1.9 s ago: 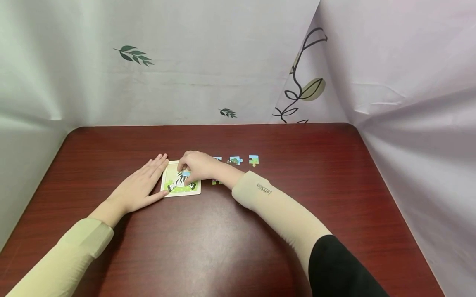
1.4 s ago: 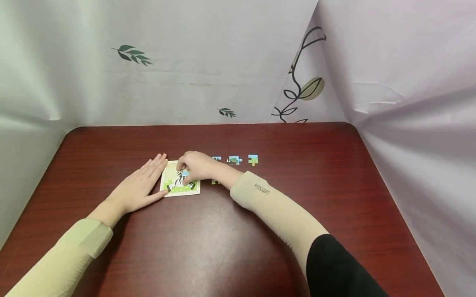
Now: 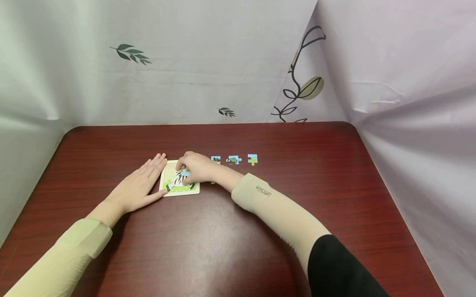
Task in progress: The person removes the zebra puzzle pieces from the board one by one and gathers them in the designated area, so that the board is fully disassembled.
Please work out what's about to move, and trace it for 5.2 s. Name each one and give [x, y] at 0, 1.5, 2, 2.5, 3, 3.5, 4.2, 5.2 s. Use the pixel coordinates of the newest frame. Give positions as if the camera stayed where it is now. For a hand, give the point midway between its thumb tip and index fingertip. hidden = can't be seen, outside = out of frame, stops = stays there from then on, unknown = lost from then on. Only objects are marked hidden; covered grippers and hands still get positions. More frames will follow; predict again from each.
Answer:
zebra puzzle piece with striped body: [180, 176] [182, 176] [190, 173] [217, 169] [234, 176] [236, 178] stops
right hand: [173, 178] [172, 169] [182, 166] [213, 163] [229, 169] [231, 171] [230, 171] [220, 172]

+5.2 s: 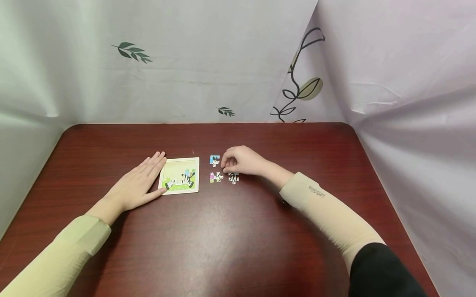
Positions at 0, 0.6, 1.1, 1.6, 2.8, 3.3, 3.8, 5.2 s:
right hand: [219, 171] [193, 171] [184, 174] [183, 176] [180, 172] [179, 176] [178, 178] [184, 173]

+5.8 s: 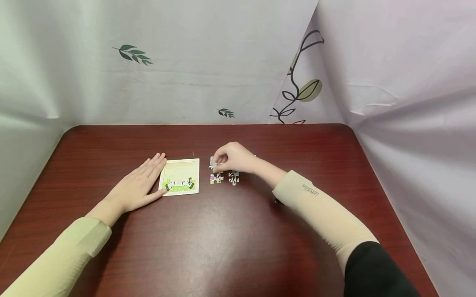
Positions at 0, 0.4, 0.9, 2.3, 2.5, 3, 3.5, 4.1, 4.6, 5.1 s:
blue and green puzzle piece with zebra tail: [215, 166] [234, 165] [247, 173] [253, 177] stops
right hand: [209, 170] [228, 169] [242, 176] [248, 178] [247, 176] [236, 171] [211, 173] [181, 179] [166, 183] [165, 184]

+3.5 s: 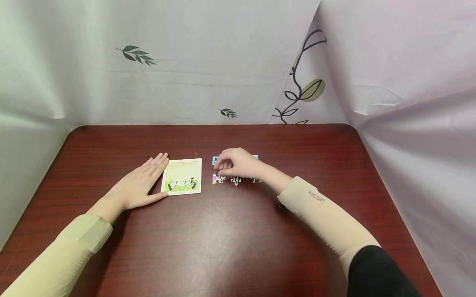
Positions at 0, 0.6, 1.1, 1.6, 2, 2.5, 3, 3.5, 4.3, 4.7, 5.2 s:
right hand: [213, 173] [183, 178] [169, 183] [167, 183] [164, 185] stops

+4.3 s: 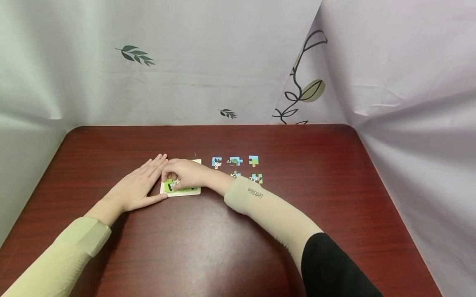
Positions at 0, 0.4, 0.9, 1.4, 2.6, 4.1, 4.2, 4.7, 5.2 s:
green corner puzzle piece with zebra hoof: [170, 186] [171, 187] [171, 186] [171, 187] [170, 187] [212, 189] [213, 191] [220, 199] [218, 200]
right hand: [163, 187] [163, 187] [163, 187] [164, 186] [162, 186] [206, 186] [208, 189] [214, 196] [213, 197]

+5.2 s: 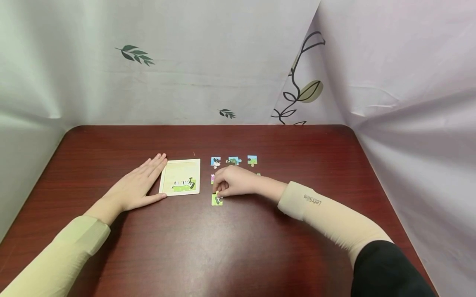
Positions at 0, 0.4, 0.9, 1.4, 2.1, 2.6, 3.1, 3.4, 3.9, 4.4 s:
right hand: [212, 196] [212, 197] [204, 192] [189, 181] [172, 182] [174, 185] stops

